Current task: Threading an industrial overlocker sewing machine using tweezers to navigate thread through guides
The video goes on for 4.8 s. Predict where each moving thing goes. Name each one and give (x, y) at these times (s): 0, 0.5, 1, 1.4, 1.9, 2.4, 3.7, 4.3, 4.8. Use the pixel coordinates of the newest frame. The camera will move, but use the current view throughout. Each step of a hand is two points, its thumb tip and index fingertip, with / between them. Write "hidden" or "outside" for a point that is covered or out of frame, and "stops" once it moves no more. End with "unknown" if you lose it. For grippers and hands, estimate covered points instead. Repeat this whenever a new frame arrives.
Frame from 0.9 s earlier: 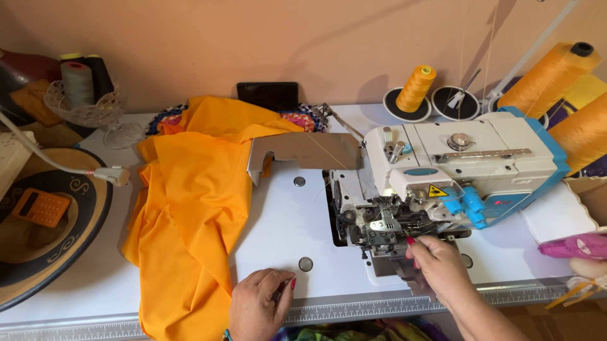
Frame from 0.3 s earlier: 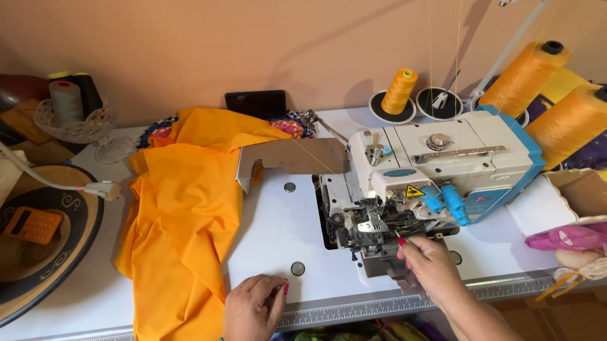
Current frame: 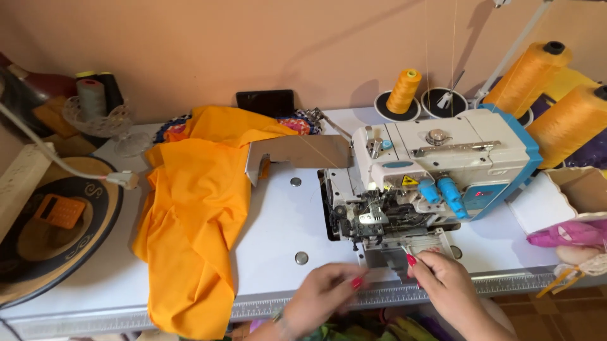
small metal tweezers: (408, 252) (410, 275) (405, 281) (405, 283) (420, 333) (401, 305) (397, 298) (418, 283) (402, 233)
left hand: (356, 281)/(367, 272) (402, 270)/(404, 272) (397, 276)/(399, 277) (397, 278)/(406, 281) (385, 309)/(377, 293) (380, 302)/(391, 288) (387, 296)/(392, 295) (340, 286)/(344, 264) (308, 279)/(312, 272)
right hand: (412, 262)/(410, 279) (414, 284)/(429, 299) (410, 287)/(407, 306) (409, 292)/(404, 307) outside/(414, 332) (408, 318)/(403, 309) (403, 307)/(402, 303) (424, 297)/(419, 290) (405, 239)/(407, 252)

